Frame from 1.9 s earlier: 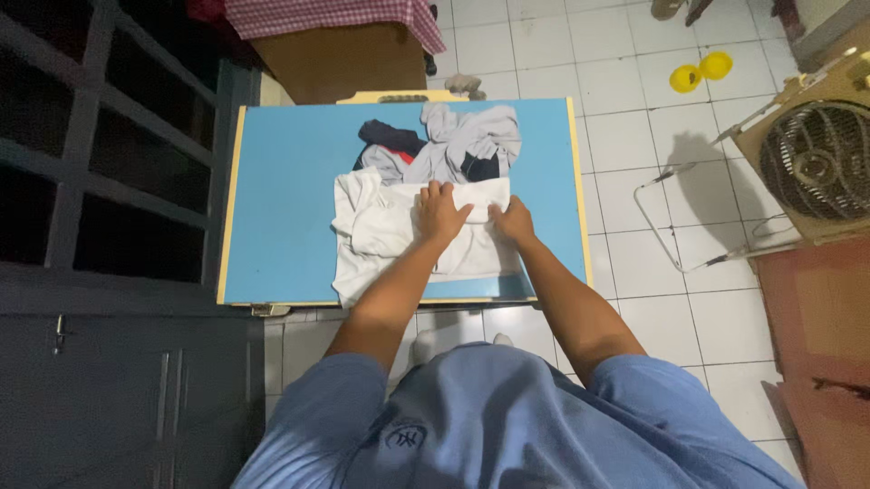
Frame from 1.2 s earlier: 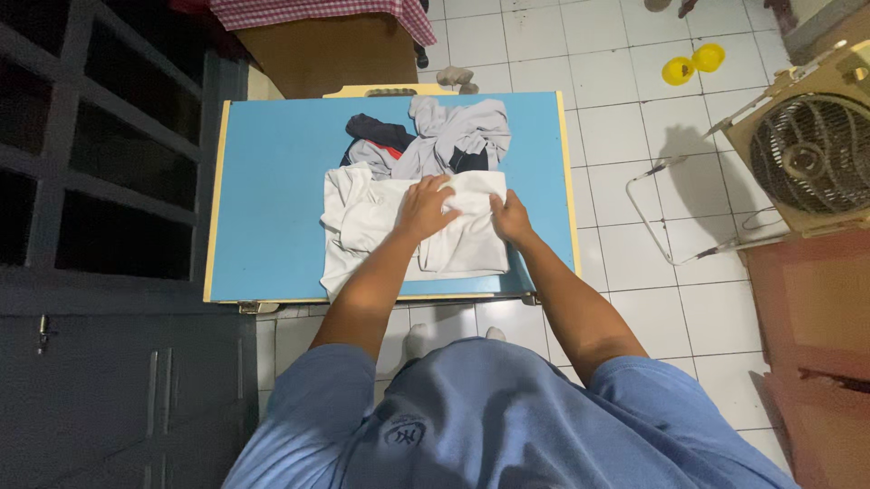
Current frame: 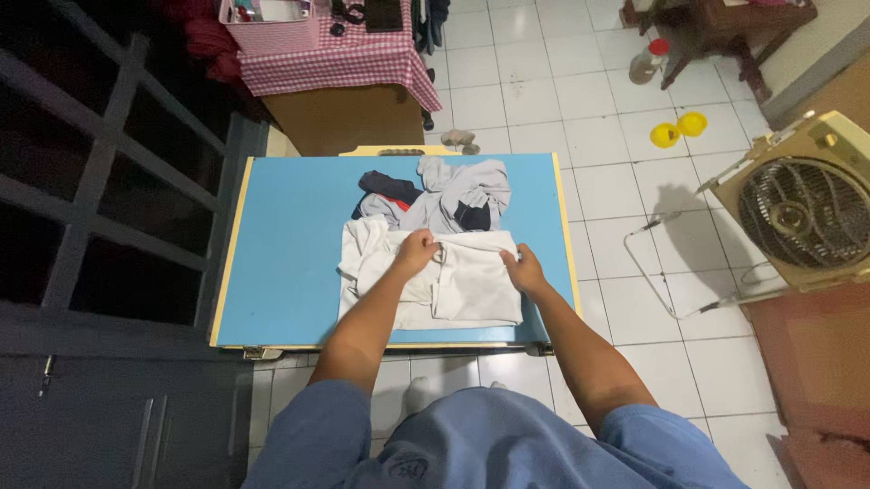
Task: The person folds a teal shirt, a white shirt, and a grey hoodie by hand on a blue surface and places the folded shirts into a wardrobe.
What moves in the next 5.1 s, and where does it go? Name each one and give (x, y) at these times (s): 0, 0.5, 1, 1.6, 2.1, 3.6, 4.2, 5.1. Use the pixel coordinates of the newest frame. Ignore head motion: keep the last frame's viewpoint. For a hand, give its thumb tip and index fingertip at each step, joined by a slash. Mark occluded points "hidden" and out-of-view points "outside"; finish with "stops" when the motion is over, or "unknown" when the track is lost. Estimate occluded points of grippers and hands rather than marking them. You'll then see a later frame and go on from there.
white shirt: (432, 276) (436, 277) (436, 277) (450, 278) (404, 290) (403, 279) (370, 284) (270, 363)
left hand: (441, 243)/(430, 243) (460, 244)/(454, 240) (451, 232)/(443, 243) (433, 238)/(424, 240) (358, 264)/(355, 266) (395, 281)/(391, 276) (367, 286)/(363, 277) (266, 373)/(266, 358)
right hand: (500, 252)/(507, 254) (502, 254)/(508, 256) (506, 252)/(513, 256) (521, 247)/(533, 248) (401, 254)/(403, 241) (405, 279)/(427, 252) (366, 297)/(367, 276) (288, 372)/(281, 334)

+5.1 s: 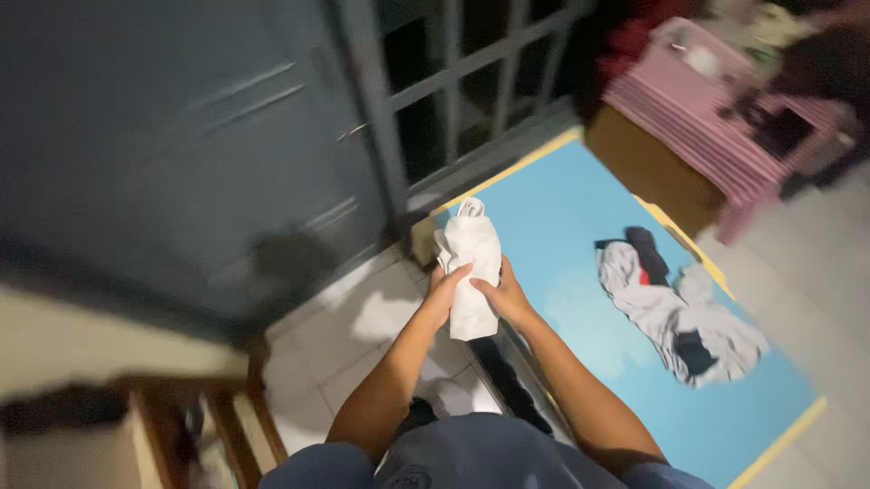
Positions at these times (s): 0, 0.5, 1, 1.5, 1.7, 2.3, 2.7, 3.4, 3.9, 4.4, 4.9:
white shirt: (470, 264) (307, 441) outside hidden hidden hidden hidden hidden hidden hidden hidden
left hand: (468, 267)/(471, 257) (315, 435)/(293, 415) outside outside unknown
right hand: (474, 281)/(490, 255) (330, 445)/(305, 404) outside outside unknown

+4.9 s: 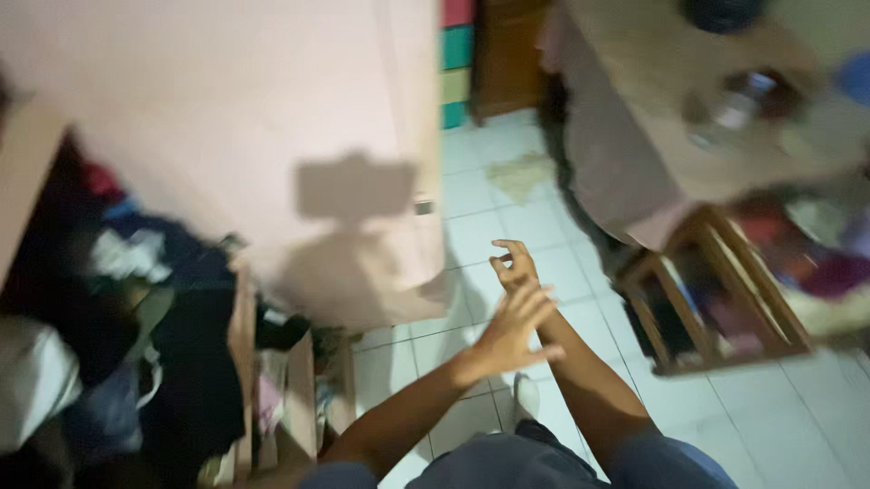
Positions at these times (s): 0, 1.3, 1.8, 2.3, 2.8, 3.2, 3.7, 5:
left hand: (562, 354)/(555, 301) outside outside outside outside outside outside outside
right hand: (491, 260)/(493, 242) outside outside outside outside outside unknown

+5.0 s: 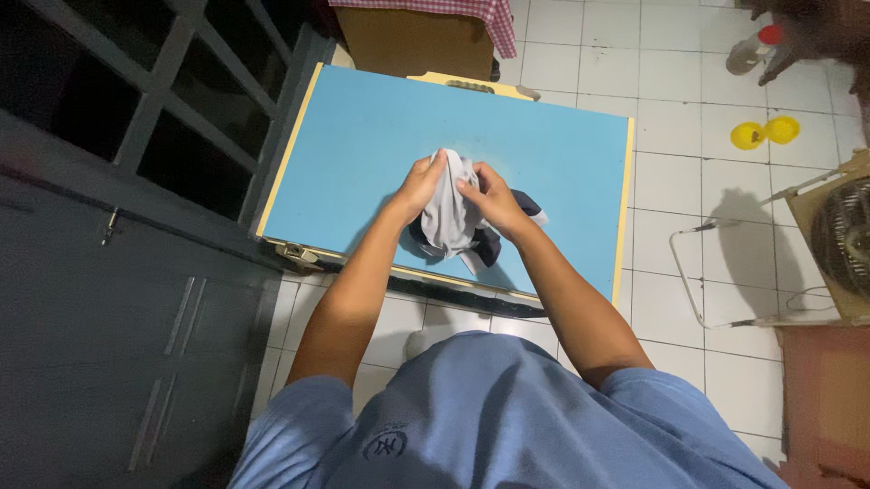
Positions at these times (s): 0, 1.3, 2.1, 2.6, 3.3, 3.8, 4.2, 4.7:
grey hoodie with black and red panels: (455, 217) (455, 224) (468, 195) (429, 194) (481, 206) (508, 205) (500, 189) (457, 202)
left hand: (441, 153)/(457, 163) (435, 165)/(435, 163) (413, 159)/(430, 162) (360, 108)/(363, 114) (458, 210)/(458, 204) (484, 219)/(478, 210) (443, 163)/(436, 164) (380, 134)/(378, 137)
right hand: (461, 183)/(462, 182) (460, 197)/(456, 166) (573, 125)/(577, 97) (464, 192)/(461, 193) (487, 121)/(478, 132) (536, 120)/(523, 128) (595, 163)/(613, 164) (498, 164)/(488, 168)

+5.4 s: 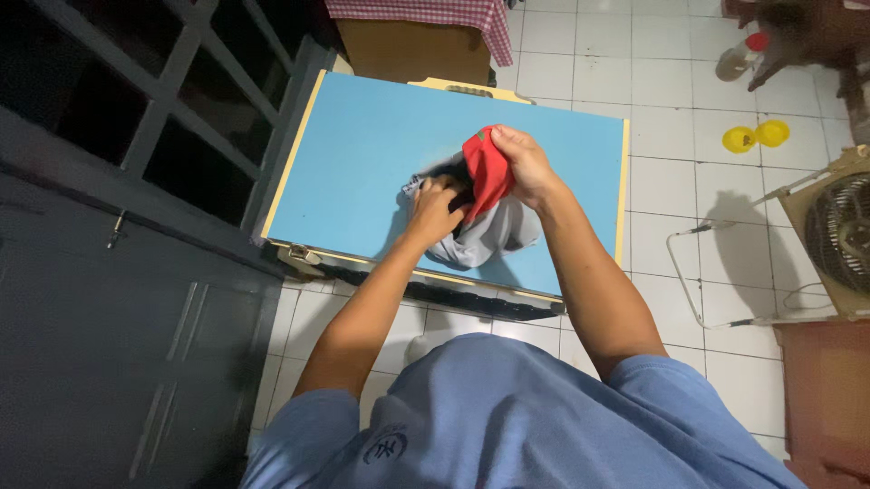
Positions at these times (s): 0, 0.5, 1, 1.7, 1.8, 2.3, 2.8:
grey hoodie with black and red panels: (483, 206) (499, 195) (496, 184) (451, 201) (449, 206) (464, 219) (485, 213)
left hand: (466, 210)/(463, 194) (472, 191)/(460, 165) (406, 137)/(409, 129) (352, 122)/(355, 121) (358, 134)/(345, 122) (460, 173)/(463, 182) (484, 201)/(496, 164)
right hand: (494, 129)/(481, 139) (549, 113)/(529, 114) (597, 110)/(593, 111) (471, 189)/(486, 181) (473, 183)/(485, 174) (477, 166)/(483, 151) (455, 205)/(449, 200)

